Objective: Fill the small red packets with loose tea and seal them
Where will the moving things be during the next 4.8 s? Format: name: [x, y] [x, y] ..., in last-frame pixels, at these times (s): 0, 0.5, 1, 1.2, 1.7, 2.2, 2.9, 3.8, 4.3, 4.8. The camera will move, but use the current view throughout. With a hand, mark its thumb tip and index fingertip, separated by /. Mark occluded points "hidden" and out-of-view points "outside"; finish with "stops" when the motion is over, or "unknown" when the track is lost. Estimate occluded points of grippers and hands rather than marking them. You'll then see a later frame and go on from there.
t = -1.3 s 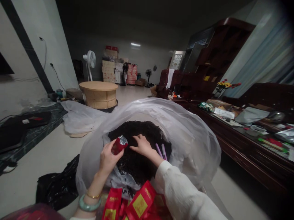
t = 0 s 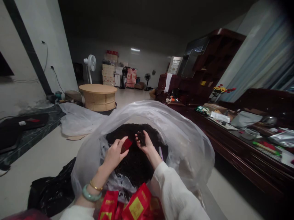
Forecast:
small red tea packet: [126, 145] [126, 146] [124, 147] [123, 148] [123, 147] [122, 148] [121, 148] [123, 151] [123, 151] [122, 146]
handful of dark tea leaves: [142, 138] [138, 134] [132, 132] [131, 132] [128, 135] [127, 134] hidden hidden hidden hidden
left hand: [126, 149]/[126, 137] [125, 138]/[126, 139] [127, 140]/[128, 141] [126, 142]/[127, 144] [125, 138]/[126, 139] [123, 137]/[125, 139] [124, 137]/[125, 138] [126, 143]/[125, 144] [125, 147]/[122, 149] [120, 141]/[118, 143]
right hand: [143, 131]/[139, 133] [138, 124]/[137, 129] [131, 123]/[131, 127] [131, 122]/[128, 127] [129, 137]/[123, 134] [126, 139]/[121, 131] [124, 142]/[119, 129] [126, 151]/[127, 144] [128, 152]/[128, 147] [130, 144]/[126, 132]

